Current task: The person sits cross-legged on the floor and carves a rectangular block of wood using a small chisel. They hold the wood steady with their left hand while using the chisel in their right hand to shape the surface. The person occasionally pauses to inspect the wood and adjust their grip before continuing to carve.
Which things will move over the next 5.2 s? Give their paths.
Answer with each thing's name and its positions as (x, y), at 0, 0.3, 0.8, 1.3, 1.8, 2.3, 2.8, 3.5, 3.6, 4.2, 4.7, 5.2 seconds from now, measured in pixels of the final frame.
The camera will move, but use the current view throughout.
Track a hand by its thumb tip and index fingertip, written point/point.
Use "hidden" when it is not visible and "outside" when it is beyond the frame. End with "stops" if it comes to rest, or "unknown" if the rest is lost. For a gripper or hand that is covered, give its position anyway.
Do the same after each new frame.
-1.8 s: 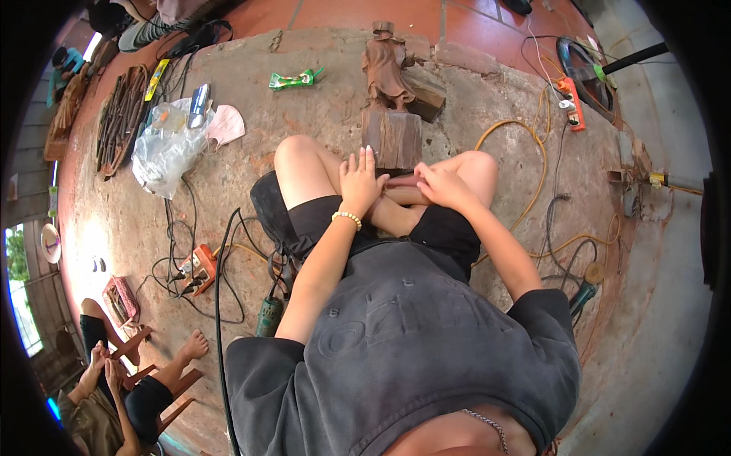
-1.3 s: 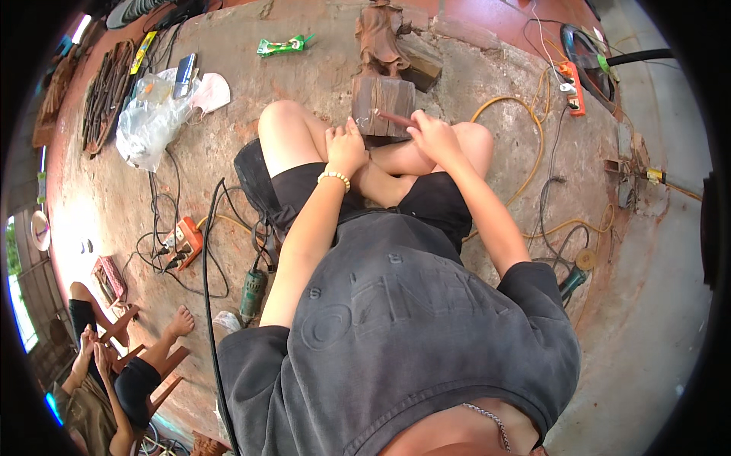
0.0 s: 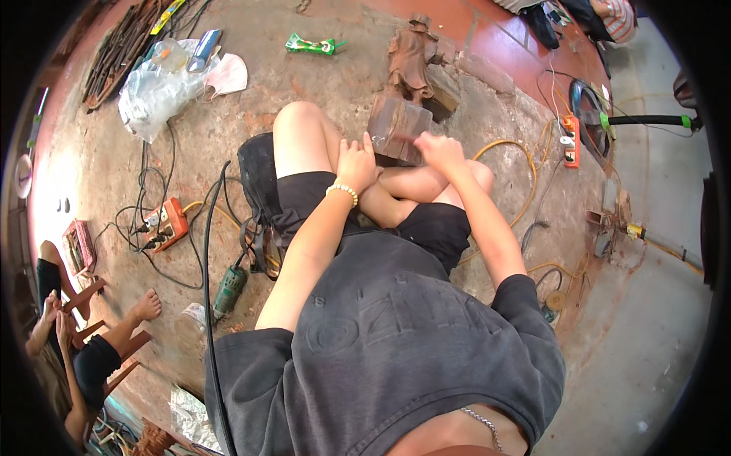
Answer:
small reddish-brown hand tool: (405, 139) (414, 125) (411, 121) (416, 135) (415, 143) (413, 140) (433, 129) (398, 124) (403, 124) (379, 137) (388, 124) (392, 110)
left hand: (380, 168)/(363, 133) (385, 161)/(364, 133) (382, 155)/(365, 135) (395, 153)/(358, 136) (405, 157)/(358, 135) (404, 157)/(360, 135) (403, 161)/(359, 136) (401, 157)/(359, 136) (401, 158)/(362, 137) (375, 165)/(364, 134) (372, 175)/(359, 137) (375, 174)/(360, 137)
right hand: (418, 141)/(426, 142) (416, 138)/(424, 141) (423, 123)/(433, 125) (430, 137)/(440, 135) (433, 141)/(440, 145) (421, 143)/(430, 146) (442, 141)/(444, 150) (412, 128)/(424, 137) (412, 133)/(425, 139) (396, 133)/(412, 132) (391, 130)/(404, 137) (394, 125)/(410, 131)

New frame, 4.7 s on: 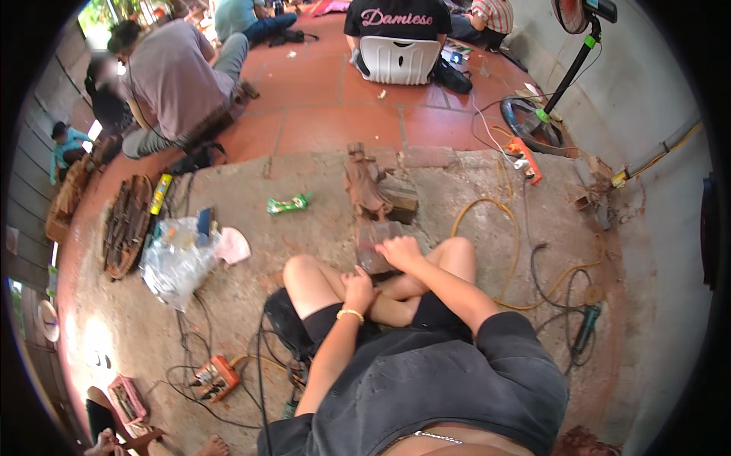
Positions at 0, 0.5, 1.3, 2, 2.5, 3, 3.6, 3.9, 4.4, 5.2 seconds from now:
small reddish-brown hand tool: (370, 247) (368, 235) (392, 225) (389, 241) (392, 235) (401, 231) (375, 268) (379, 256) (370, 267) (376, 232)
right hand: (374, 251)/(387, 252) (375, 246)/(390, 244) (391, 240)/(401, 244) (393, 251)/(400, 254) (397, 243)/(407, 245) (405, 246)/(414, 249) (388, 260)/(401, 259) (390, 247)/(403, 248) (382, 255)/(394, 253) (385, 233)/(396, 226)

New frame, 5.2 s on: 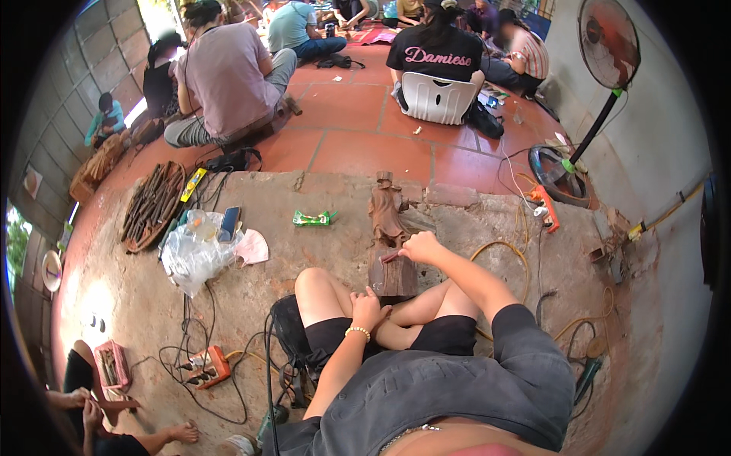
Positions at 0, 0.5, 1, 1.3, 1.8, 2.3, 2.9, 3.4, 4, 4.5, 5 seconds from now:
small reddish-brown hand tool: (391, 258) (377, 278) (376, 276) (394, 248) (419, 272) (398, 260) (404, 251) (401, 284) (388, 267) (382, 267) (380, 274)
right hand: (399, 260)/(411, 255) (388, 274)/(401, 270) (386, 273)/(398, 270) (401, 256)/(413, 253) (424, 284)/(429, 280) (405, 274)/(413, 271) (412, 262)/(415, 254) (407, 297)/(406, 283) (398, 284)/(397, 269) (392, 281)/(390, 268) (392, 289)/(391, 275)

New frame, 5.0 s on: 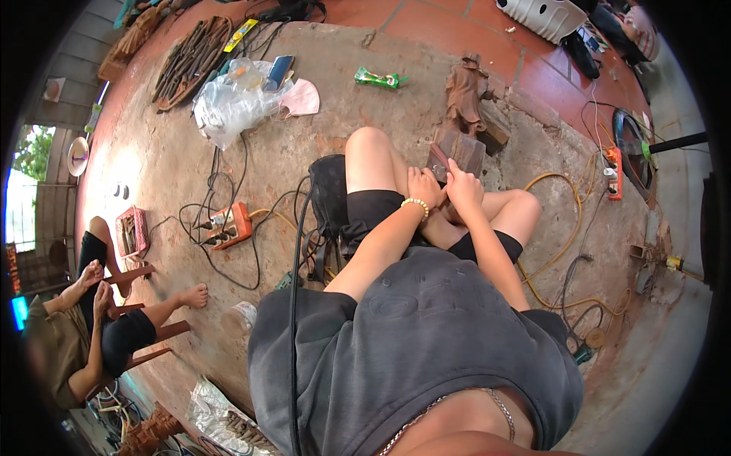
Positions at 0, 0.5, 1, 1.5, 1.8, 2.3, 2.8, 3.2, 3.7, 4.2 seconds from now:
small reddish-brown hand tool: (441, 157) (446, 160) (451, 172) (451, 173) (452, 172) (453, 157) (454, 163) (441, 172) (442, 172) (447, 175)
right hand: (449, 177)/(452, 163) (456, 178)/(464, 177) (459, 190)/(466, 187) (463, 189)/(470, 186) (464, 186)/(470, 184) (456, 170)/(457, 165) (464, 175)/(470, 180) (459, 169)/(470, 174) (462, 174)/(473, 175) (466, 175)/(478, 177)

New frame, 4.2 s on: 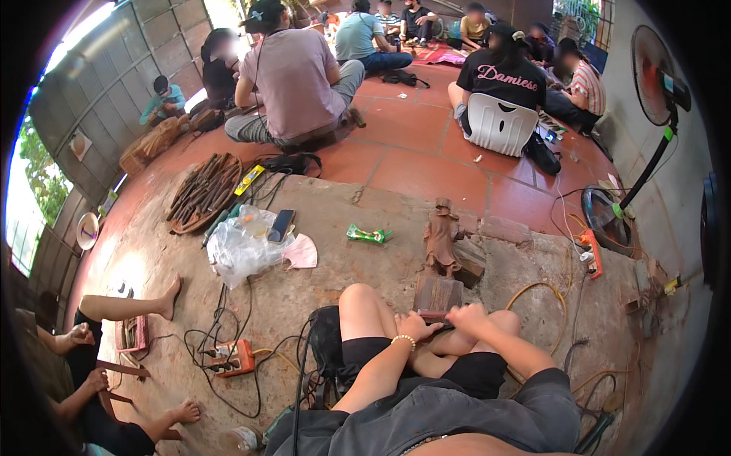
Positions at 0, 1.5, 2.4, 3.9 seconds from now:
small reddish-brown hand tool: (434, 313) (445, 293) (446, 313) (456, 278)
right hand: (451, 310)/(462, 310) (449, 298)/(458, 303) (457, 305)/(468, 301) (458, 287)/(467, 294)

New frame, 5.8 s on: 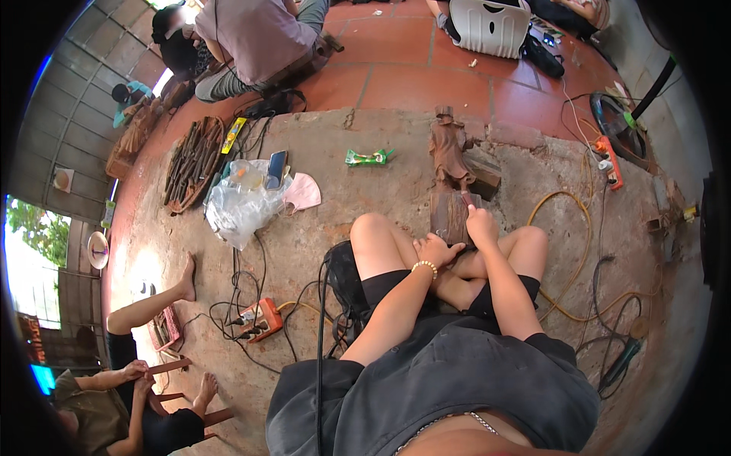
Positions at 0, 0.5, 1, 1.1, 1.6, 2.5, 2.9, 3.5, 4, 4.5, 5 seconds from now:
small reddish-brown hand tool: (468, 201) (456, 194) (463, 211) (464, 210) (469, 193) (468, 227) (466, 192) (461, 195) (442, 225) (456, 225) (455, 229)
left hand: (464, 247)/(427, 240) (460, 239)/(420, 231) (465, 243)/(422, 231) (466, 243)/(423, 231) (467, 244)/(430, 234) (466, 242)/(428, 231) (461, 243)/(422, 233) (462, 245)/(421, 234) (448, 230)/(422, 218) unknown
right hand: (471, 209)/(475, 223) (466, 204)/(467, 216) (470, 216)/(475, 225) (472, 214)/(477, 222) (474, 201)/(479, 209) (471, 228)/(477, 238) (468, 200)/(471, 210) (460, 207)/(463, 218) (447, 232)/(453, 241) (460, 231)/(465, 241) (459, 235)/(461, 247)

